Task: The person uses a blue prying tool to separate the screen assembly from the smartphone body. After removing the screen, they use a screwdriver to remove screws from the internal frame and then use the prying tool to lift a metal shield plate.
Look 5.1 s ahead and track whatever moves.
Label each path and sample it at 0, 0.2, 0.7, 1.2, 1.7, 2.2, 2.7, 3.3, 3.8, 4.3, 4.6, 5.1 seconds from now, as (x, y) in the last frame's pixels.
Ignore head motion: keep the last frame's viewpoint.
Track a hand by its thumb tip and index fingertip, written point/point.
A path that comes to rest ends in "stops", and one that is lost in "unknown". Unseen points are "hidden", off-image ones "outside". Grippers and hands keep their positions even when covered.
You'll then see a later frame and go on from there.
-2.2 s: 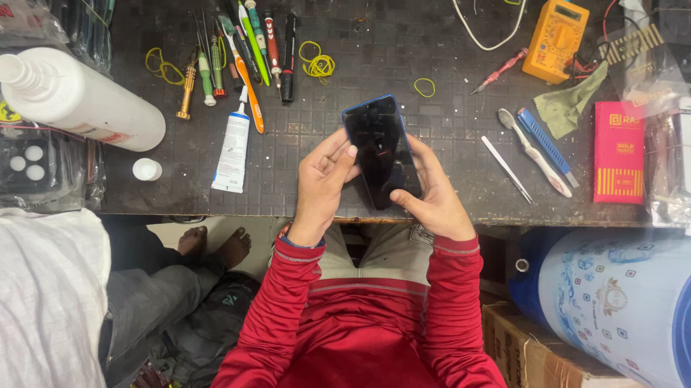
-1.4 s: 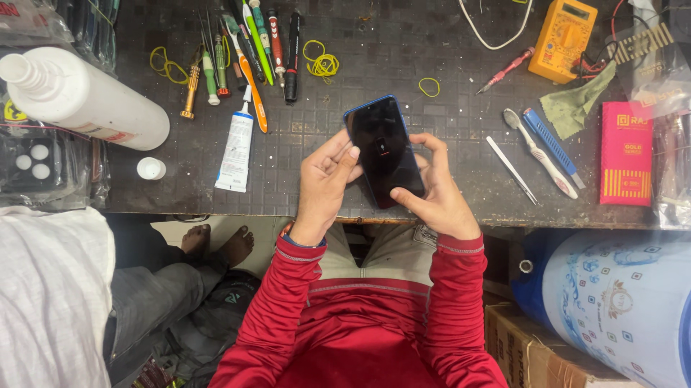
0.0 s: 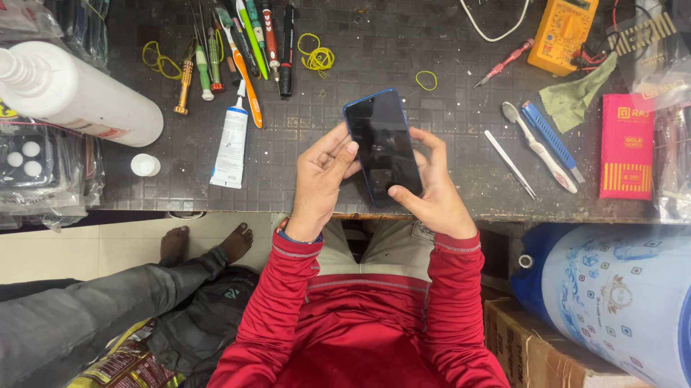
blue smartphone with black screen: (383, 147) (386, 150) (422, 137) (383, 155) (384, 139) (367, 152) (376, 153) (380, 153) (377, 154) (374, 154) (369, 157) (367, 157)
blue prying tool: (552, 140) (552, 140) (552, 140) (552, 140) (552, 140) (552, 140) (546, 130) (545, 133) (552, 147) (474, 179) (456, 191) (457, 205)
left hand: (353, 145)/(355, 117) (358, 151)/(358, 121) (399, 187)/(390, 149) (342, 142)/(337, 130) (380, 146)/(381, 121) (363, 144)/(363, 133) (383, 149)/(371, 120) (388, 149)/(379, 125) (382, 150)/(372, 120) (379, 149)/(372, 127) (379, 154)/(366, 136) (379, 158)/(365, 138)
right hand: (388, 191)/(411, 130) (396, 179)/(407, 132) (416, 167)/(435, 131) (409, 165)/(423, 141) (397, 178)/(424, 150) (537, 157)/(552, 139) (572, 165)/(580, 154) (572, 163)/(578, 160) (532, 156)/(528, 152) (460, 182)/(475, 178) (448, 184)/(451, 178) (440, 190)/(449, 181)

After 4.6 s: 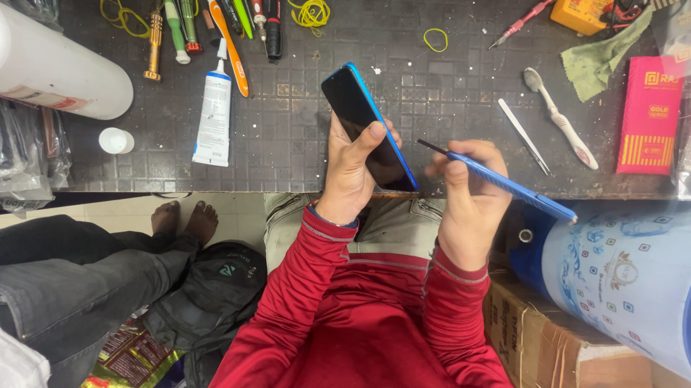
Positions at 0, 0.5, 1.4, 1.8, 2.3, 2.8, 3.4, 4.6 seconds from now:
blue smartphone with black screen: (369, 128) (367, 128) (357, 131) stops
blue prying tool: (502, 183) (496, 198) (488, 205) (488, 204) (487, 211) (469, 225) (484, 204) (491, 193)
left hand: (380, 126)/(365, 105) (380, 130)/(364, 107) (372, 133)/(355, 111) (375, 135)/(354, 110) (379, 135)/(351, 102) (375, 131)/(346, 104) (379, 134)/(342, 108) (384, 135)/(348, 108)
right hand: (455, 159)/(458, 152) (446, 164)/(455, 155) (419, 173)/(430, 171) (415, 174)/(428, 171) (414, 174)/(427, 173) (410, 168)/(422, 169) (414, 168)/(427, 168) (417, 164)/(427, 163)

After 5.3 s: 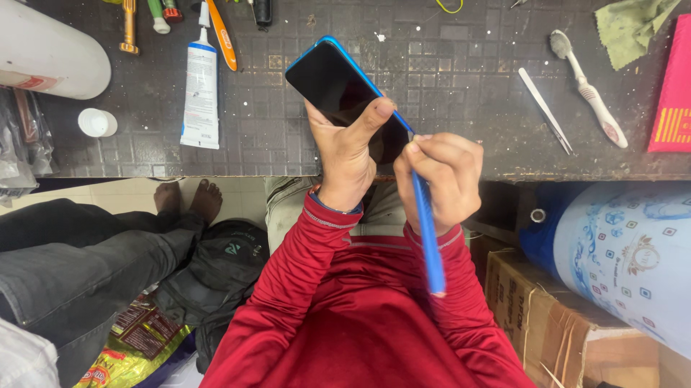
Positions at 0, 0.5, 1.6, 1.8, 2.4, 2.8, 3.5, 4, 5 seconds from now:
blue smartphone with black screen: (350, 100) (360, 94) (373, 87) (377, 83) (376, 74) (372, 70) (362, 67) (359, 83) (357, 83)
blue prying tool: (425, 221) (636, 64) (583, 52) stops
small SIM card tray: hidden hidden hidden hidden hidden (433, 112) outside (460, 4) (460, 4)
left hand: (388, 103)/(348, 78) (392, 94)/(358, 80) (412, 92)/(379, 60) (416, 85)/(383, 52) (415, 73)/(376, 40) (411, 69)/(369, 30) (399, 68)/(369, 29) (389, 75)/(375, 45) (394, 81)/(371, 33)
right hand: (404, 140)/(412, 150) (579, 65)/(574, 83) (435, 131)/(439, 121) (433, 128)/(439, 119) (425, 113)/(422, 113) (452, 105)/(452, 104) outside (398, 138)/(393, 128) (395, 131)/(395, 133)

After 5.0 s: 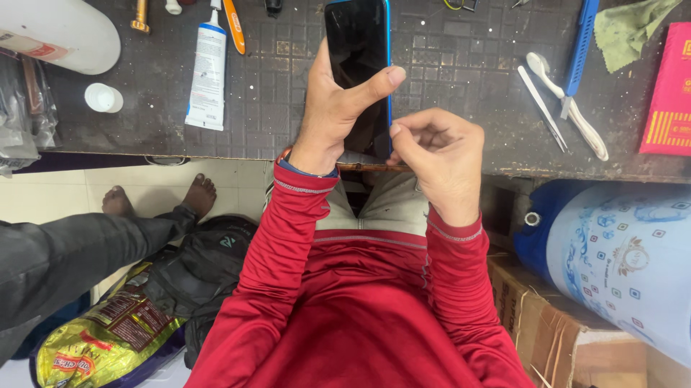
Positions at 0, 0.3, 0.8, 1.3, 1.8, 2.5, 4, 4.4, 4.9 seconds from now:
blue smartphone with black screen: (361, 78) (361, 80) (360, 82) (356, 81) (363, 83) (394, 105) (408, 131) (404, 145) (422, 126)
left hand: (397, 76)/(376, 30) (396, 80)/(376, 35) (394, 80)/(374, 32) (392, 83)/(372, 33) (388, 78)/(377, 33) (414, 139)/(405, 61) (413, 179)/(416, 96) (407, 191)/(417, 99) (415, 155)/(400, 85)
right hand: (395, 127)/(395, 128) (394, 116)/(394, 115) (393, 135)/(394, 127) (391, 130)/(392, 127) (392, 116)/(397, 102) (449, 49)/(444, 47) (458, 138)/(455, 125) (426, 128)/(421, 98) (443, 130)/(467, 106)

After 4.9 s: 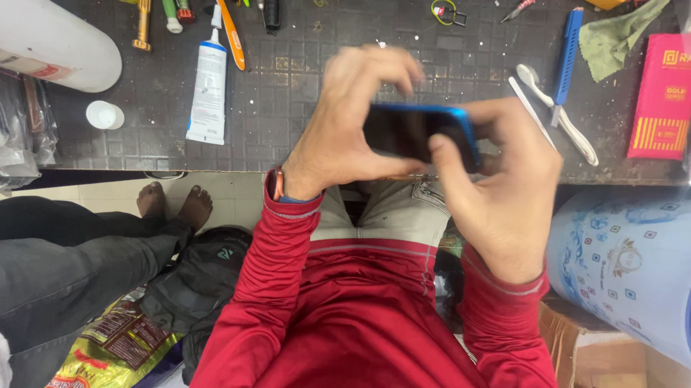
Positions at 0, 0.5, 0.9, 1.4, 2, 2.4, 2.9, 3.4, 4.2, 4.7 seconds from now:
blue smartphone with black screen: (419, 136) (388, 114) (381, 120) (378, 120) (370, 120) (369, 126) (378, 139) (380, 151) (402, 164) (403, 161)
left hand: (412, 164)/(396, 97) (394, 84)/(396, 72) (396, 79)/(387, 64) (394, 92)/(370, 58) (397, 119)/(355, 52) (407, 137)/(356, 52) (392, 122)/(363, 62) (398, 140)/(367, 74) (422, 198)/(396, 102) (418, 200)/(401, 105)
right hand: (439, 139)/(461, 116) (382, 181)/(410, 157) (403, 183)/(418, 155) (407, 183)/(417, 176) (402, 205)/(404, 177) (400, 204)/(399, 183) (402, 188)/(402, 174) (405, 169)/(409, 148) (436, 142)/(439, 128) (444, 144)/(440, 133)

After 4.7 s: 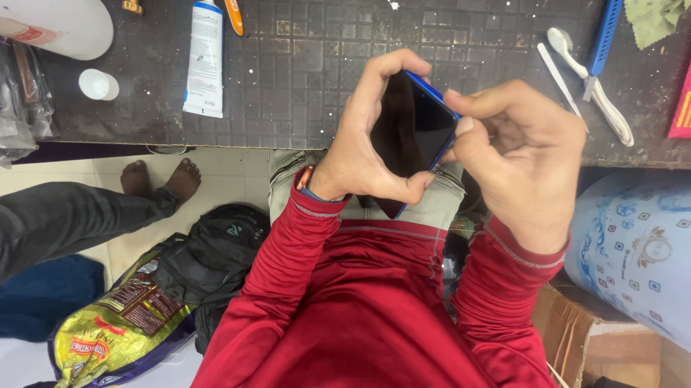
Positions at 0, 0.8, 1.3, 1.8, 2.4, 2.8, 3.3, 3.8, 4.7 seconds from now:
blue smartphone with black screen: (413, 138) (417, 133) (450, 86) (406, 69) (400, 79) (398, 81) (393, 88) (378, 88) (385, 107)
left hand: (429, 181)/(414, 76) (428, 180)/(421, 75) (443, 130)/outside (397, 7)/outside (406, 15)/outside (397, 26)/outside (405, 45)/(382, 6) (381, 58)/(348, 8) (402, 88)/(374, 34)
right hand: (460, 119)/(455, 108) (473, 124)/(471, 106) (483, 102)/(516, 96) (388, 147)/(422, 119) (402, 155)/(430, 115) (409, 161)/(451, 103) (423, 148)/(428, 132) (418, 167)/(415, 133) (411, 131)/(414, 119)

